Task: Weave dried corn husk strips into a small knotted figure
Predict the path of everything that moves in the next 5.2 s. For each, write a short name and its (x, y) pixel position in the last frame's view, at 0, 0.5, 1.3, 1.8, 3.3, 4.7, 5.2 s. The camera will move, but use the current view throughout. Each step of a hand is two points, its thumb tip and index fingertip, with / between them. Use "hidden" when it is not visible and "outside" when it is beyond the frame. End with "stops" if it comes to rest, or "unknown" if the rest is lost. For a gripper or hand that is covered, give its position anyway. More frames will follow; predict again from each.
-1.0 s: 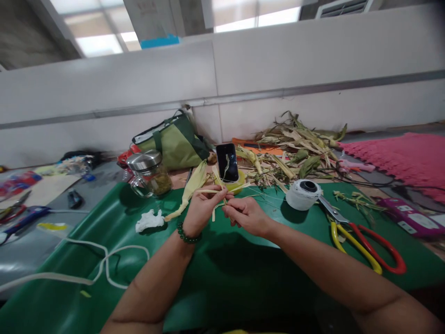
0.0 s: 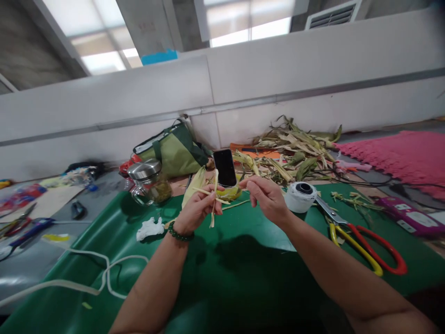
knotted corn husk strips: (215, 198) (225, 206) (226, 202) (224, 202) (223, 200) (221, 199) (227, 203)
left hand: (219, 192)/(224, 192) (228, 204)/(228, 207) (227, 198)/(232, 204) (235, 204)/(225, 215) (228, 200)/(228, 205) (232, 198)/(229, 199) (215, 197)/(230, 199)
right hand: (245, 184)/(236, 190) (230, 206)/(229, 210) (230, 203)/(230, 207) (232, 212)/(245, 220) (233, 206)/(243, 216) (221, 211)/(229, 228) (239, 200)/(258, 208)

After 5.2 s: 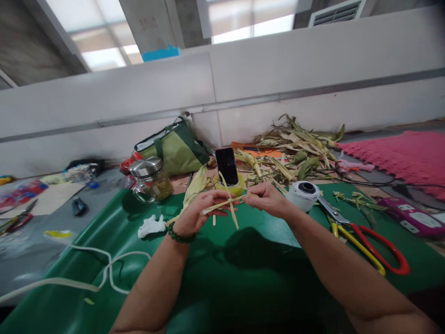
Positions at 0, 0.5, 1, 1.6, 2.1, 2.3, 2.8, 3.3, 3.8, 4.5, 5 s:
knotted corn husk strips: (229, 201) (225, 197) (215, 202) (222, 200) (217, 195) (228, 210) (226, 193) (229, 199) (229, 198) (234, 199) (229, 202)
left hand: (217, 195)/(232, 198) (234, 199)/(229, 196) (228, 199)/(224, 205) (232, 201)/(229, 203) (224, 193)/(225, 202) (235, 210)/(238, 215) (229, 191)/(234, 191) (236, 201)/(240, 198) (239, 203)/(241, 199) (239, 205)/(242, 202) (231, 201)/(228, 199)
right hand: (242, 199)/(260, 207) (225, 205)/(235, 221) (230, 208)/(245, 223) (231, 207)/(241, 218) (244, 188)/(246, 193) (224, 214)/(224, 207) (233, 198)/(230, 201) (234, 200)/(235, 201) (220, 217)/(222, 222) (234, 194)/(241, 199) (235, 209)/(231, 213)

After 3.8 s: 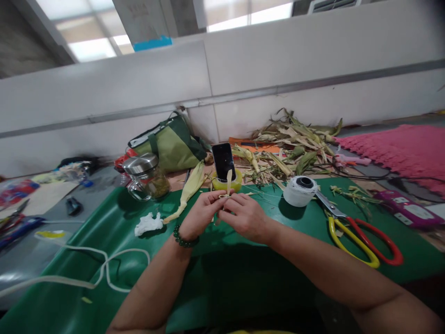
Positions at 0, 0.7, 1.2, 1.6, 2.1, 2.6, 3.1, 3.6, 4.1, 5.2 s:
left hand: (237, 200)/(240, 195) (237, 202)/(240, 198) (229, 197)/(226, 195) (235, 201)/(232, 198) (231, 192)/(229, 197) (233, 193)/(230, 199) (236, 197)/(232, 197) (233, 202)/(223, 202) (232, 204)/(225, 205) (232, 205)/(227, 209)
right hand: (218, 214)/(220, 218) (232, 190)/(239, 195) (233, 206)/(229, 210) (232, 199)/(233, 203) (232, 194)/(239, 198) (229, 192)/(236, 198) (234, 201)/(221, 201) (228, 199)/(230, 202) (239, 202)/(235, 205) (236, 201)/(238, 206)

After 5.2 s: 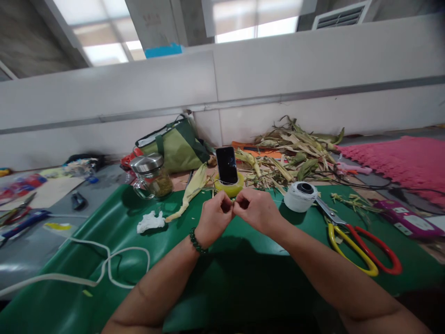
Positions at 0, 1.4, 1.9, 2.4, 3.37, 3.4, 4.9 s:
knotted corn husk strips: (233, 201) (231, 196) (243, 216) (235, 206) (234, 201) (234, 200) (228, 196)
left hand: (233, 206)/(228, 210) (233, 204)/(236, 203) (244, 224)/(243, 228) (242, 216)/(240, 214) (242, 206)/(240, 209) (242, 205)/(239, 209) (233, 197)/(232, 194)
right hand: (237, 203)/(239, 208) (232, 202)/(235, 205) (234, 204)/(235, 207) (235, 198)/(241, 203) (236, 194)/(242, 191) (237, 193)/(243, 189) (233, 198)/(237, 197)

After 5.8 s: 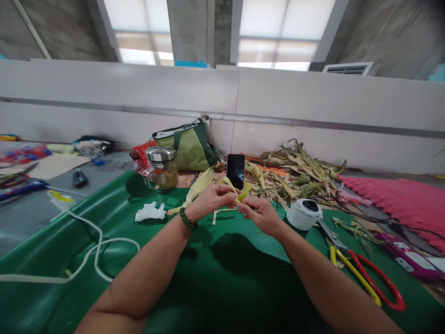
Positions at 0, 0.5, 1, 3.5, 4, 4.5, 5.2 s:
knotted corn husk strips: (238, 198) (240, 196) (243, 198) (248, 211) (247, 201) (242, 203) (240, 205)
left hand: (241, 197)/(241, 196) (243, 206)/(240, 195) (247, 202)/(238, 193) (252, 219)/(247, 225) (251, 206)/(251, 208) (246, 198)/(243, 208) (250, 204)/(244, 216)
right hand: (236, 204)/(243, 218) (240, 207)/(249, 219) (237, 211)/(240, 198) (257, 190)/(258, 194) (249, 200)/(250, 201) (248, 198)/(253, 198) (247, 197)/(251, 192)

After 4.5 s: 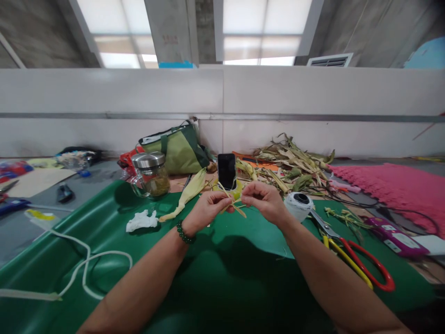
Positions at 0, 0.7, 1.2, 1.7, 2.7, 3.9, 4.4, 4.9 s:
knotted corn husk strips: (233, 203) (231, 205) (232, 208) (230, 205) (222, 189) stops
left hand: (236, 199)/(234, 208) (240, 204)/(236, 217) (239, 211)/(238, 220) (238, 209)/(237, 215) (226, 185)/(229, 190) (227, 189)/(223, 189) (226, 185)/(225, 188) (227, 189)/(223, 192)
right hand: (238, 198)/(243, 198) (237, 197)/(241, 191) (234, 198)/(236, 199) (234, 196)/(232, 200) (235, 191)/(232, 206) (215, 207)/(220, 225) (216, 208)/(220, 223) (230, 195)/(234, 195)

